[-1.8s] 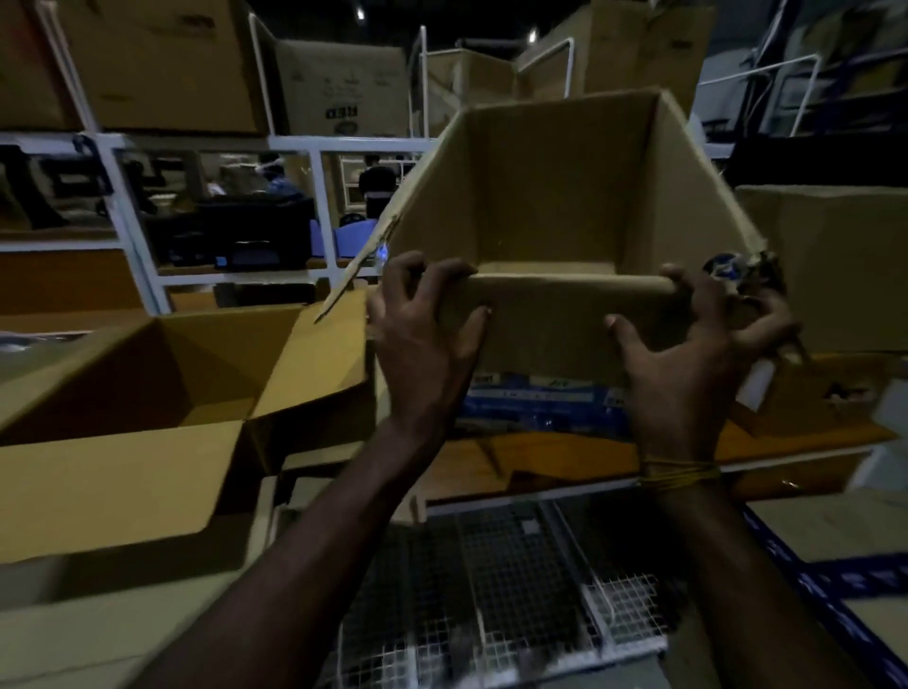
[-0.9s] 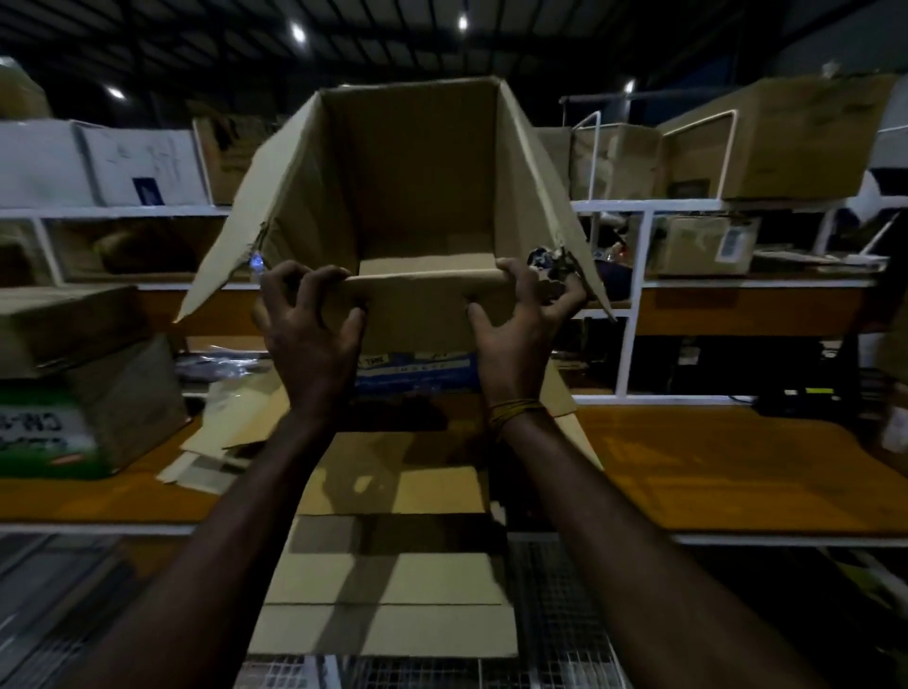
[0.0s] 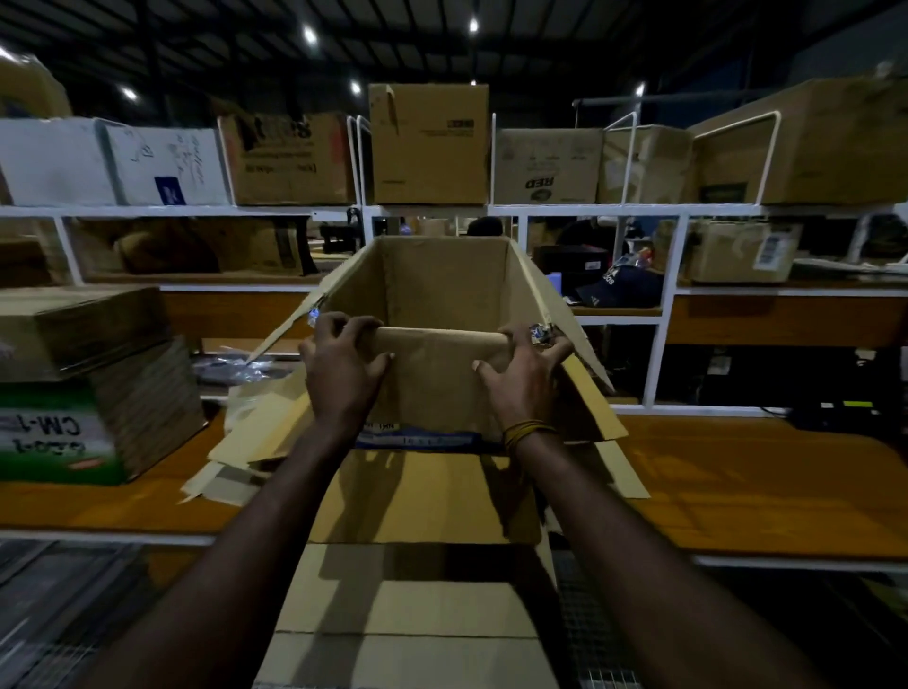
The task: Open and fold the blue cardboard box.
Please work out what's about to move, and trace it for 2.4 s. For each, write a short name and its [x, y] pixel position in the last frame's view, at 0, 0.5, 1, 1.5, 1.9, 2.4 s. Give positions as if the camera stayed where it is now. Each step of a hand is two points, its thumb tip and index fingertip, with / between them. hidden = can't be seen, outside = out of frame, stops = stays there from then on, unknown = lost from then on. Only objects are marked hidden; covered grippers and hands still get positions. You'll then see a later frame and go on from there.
open cardboard box with blue print: [440, 345] [443, 382] [444, 411] [428, 406] stops
left hand: [388, 356]/[375, 324] [393, 395]/[385, 366] [402, 432]/[390, 395] [471, 455]/[461, 417] [587, 487]/[584, 445] [771, 500]/[770, 456]
right hand: [477, 363]/[501, 336] [476, 402]/[500, 371] [486, 440]/[510, 405] [506, 473]/[517, 430] [607, 497]/[608, 452] [798, 512]/[799, 467]

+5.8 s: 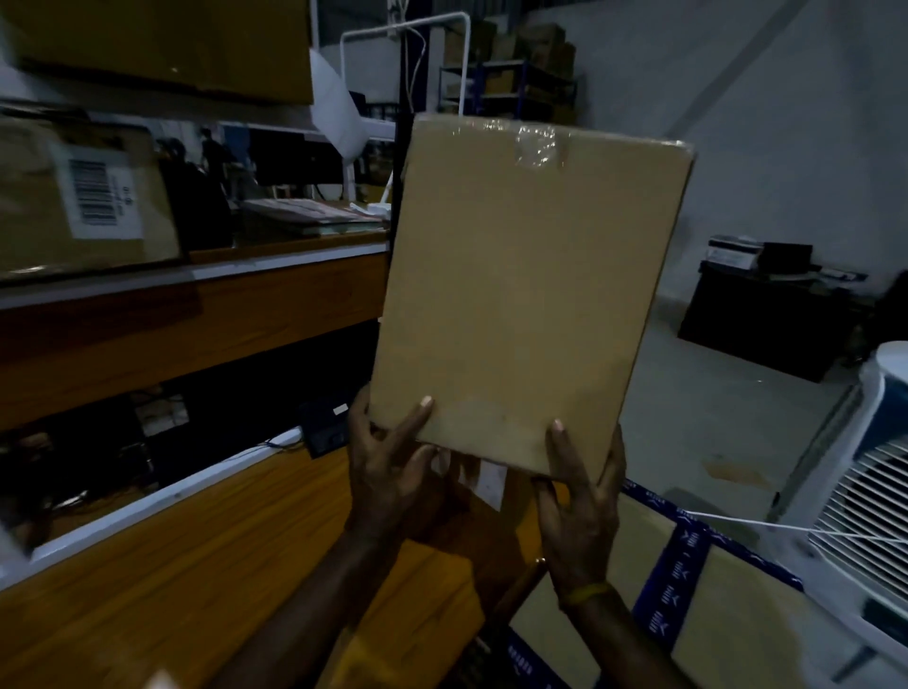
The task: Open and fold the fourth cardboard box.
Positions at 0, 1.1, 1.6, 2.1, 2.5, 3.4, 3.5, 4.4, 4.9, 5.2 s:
plain brown cardboard box with barcode label: [528, 296] outside outside outside outside outside outside outside outside outside
left hand: [427, 445]/[419, 400] outside outside outside outside outside outside [101, 581]/[106, 507] [204, 534]/[161, 401] [263, 519]/[260, 396]
right hand: [543, 473]/[569, 422] outside outside/[334, 651] outside/[303, 651] outside/[280, 620] outside/[193, 594] outside/[190, 586] [106, 643]/[173, 516] [247, 570]/[188, 486] [254, 563]/[313, 448]

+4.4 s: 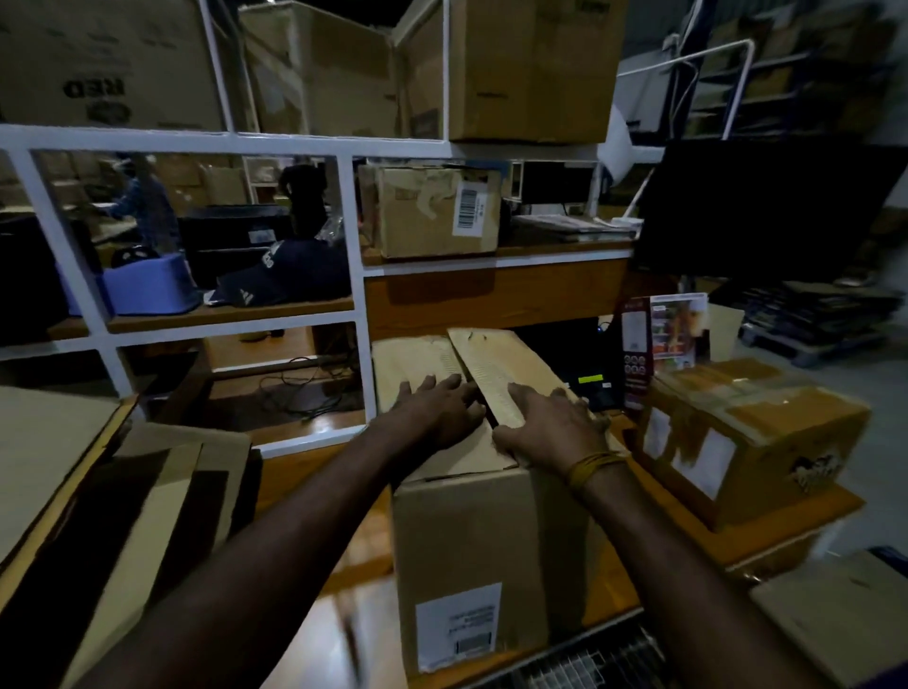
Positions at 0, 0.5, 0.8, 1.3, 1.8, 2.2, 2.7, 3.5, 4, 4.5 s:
plain brown cardboard box with barcode label: [482, 483] [477, 470] [493, 460] [504, 469] [510, 463] [517, 464] [548, 450] [508, 454] stops
left hand: [483, 405]/[477, 375] [530, 398]/[524, 318] [561, 401]/[576, 325] [558, 407]/[586, 371] [536, 394]/[541, 360] [507, 405]/[481, 381] [502, 355]/[484, 337] [375, 420]/[346, 379] [377, 442]/[369, 454] [417, 435]/[408, 398]
right hand: [494, 427]/[517, 383] [569, 410]/[562, 348] [571, 410]/[615, 353] [579, 417]/[597, 384] [557, 414]/[565, 388] [510, 429]/[497, 396] [472, 416]/[471, 318] [406, 430]/[375, 375] [402, 428]/[377, 420] [419, 439]/[394, 399]

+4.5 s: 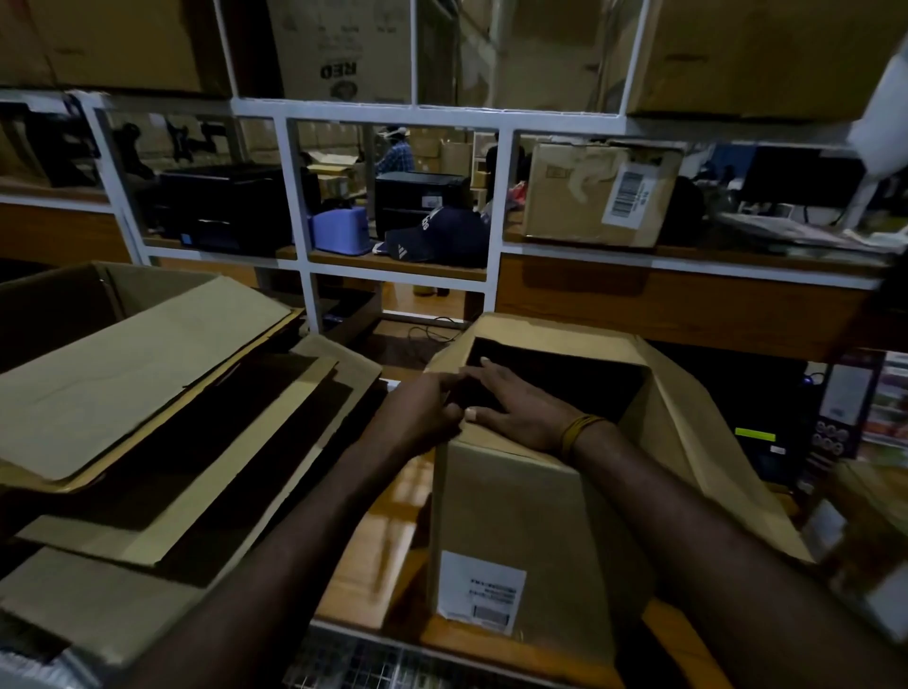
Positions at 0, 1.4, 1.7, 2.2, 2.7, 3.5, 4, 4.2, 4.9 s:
plain brown cardboard box with barcode label: [546, 462] [563, 465] [567, 459] [564, 465] [566, 482] [568, 519] [557, 612] [543, 653] [558, 575]
left hand: [461, 405]/[468, 369] [508, 374]/[528, 314] [515, 369]/[524, 314] [512, 375]/[519, 324] [513, 354]/[521, 331] [529, 405]/[531, 377] [516, 461]/[530, 412] [511, 518]/[534, 480] [485, 647]/[534, 532]
right hand: [467, 411]/[462, 368] [576, 380]/[591, 311] [595, 380]/[605, 325] [595, 379]/[600, 341] [605, 390]/[617, 354] [635, 440]/[644, 394] [722, 486]/[741, 464] [736, 586]/[748, 579] [655, 640]/[670, 594]

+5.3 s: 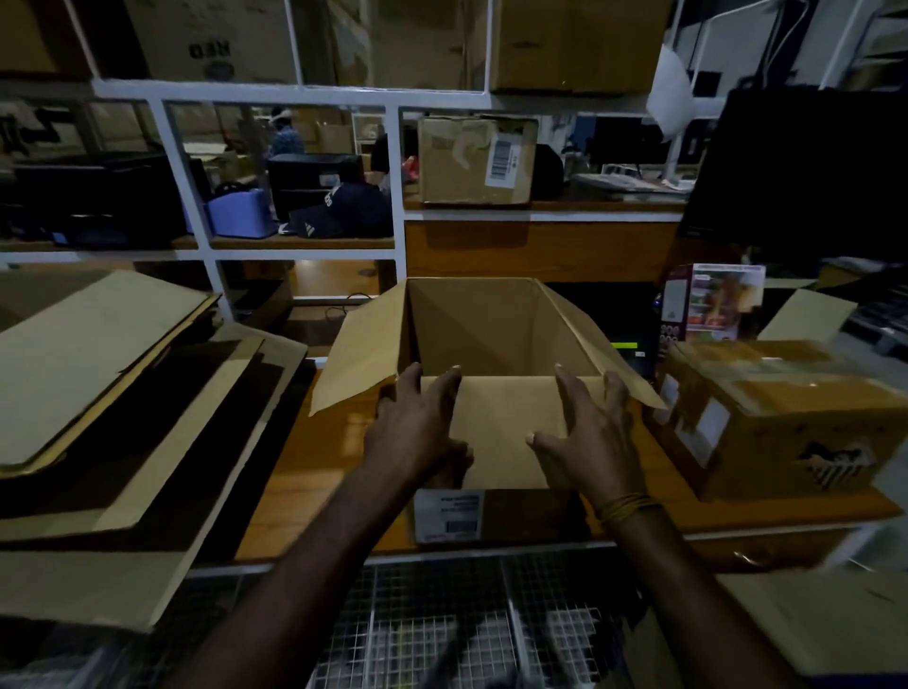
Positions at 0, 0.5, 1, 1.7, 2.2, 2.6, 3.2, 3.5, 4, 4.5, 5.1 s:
plain brown cardboard box with barcode label: [490, 398] [484, 396] [435, 411] [245, 292] outside outside outside outside outside outside outside
left hand: [467, 452]/[452, 367] [454, 408]/[437, 365] [355, 419]/[346, 382] outside unknown
right hand: [533, 433]/[564, 367] [510, 420]/[535, 375] [434, 443]/[454, 407] outside unknown

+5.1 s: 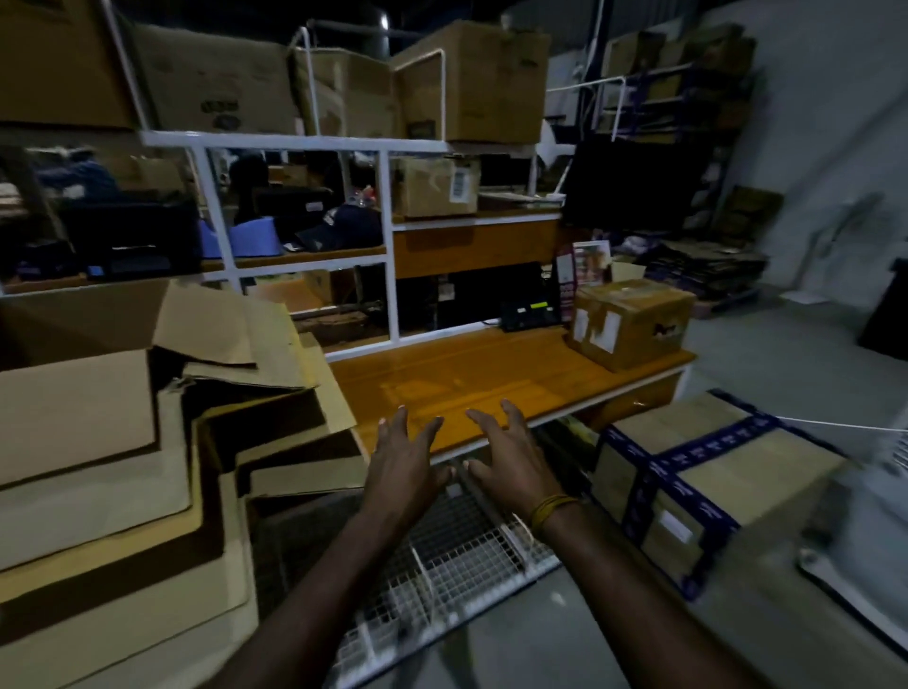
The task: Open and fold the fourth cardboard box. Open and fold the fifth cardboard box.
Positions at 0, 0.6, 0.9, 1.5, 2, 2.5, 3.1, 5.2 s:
small taped cardboard box with white labels: [631, 322] [631, 322] [631, 322] [631, 322] [632, 332] [630, 339] [615, 365] hidden
left hand: [448, 465]/[435, 409] [550, 416]/[544, 377] [557, 375]/[555, 342] [584, 336]/[583, 307] [606, 310]/[597, 283] [608, 311]/[604, 291] [596, 340]/[586, 315] unknown
right hand: [471, 459]/[470, 407] [563, 423]/[569, 387] [570, 380]/[578, 352] [595, 339]/[608, 315] [616, 314]/[635, 293] [614, 321]/[637, 303] [604, 351]/[628, 331] unknown

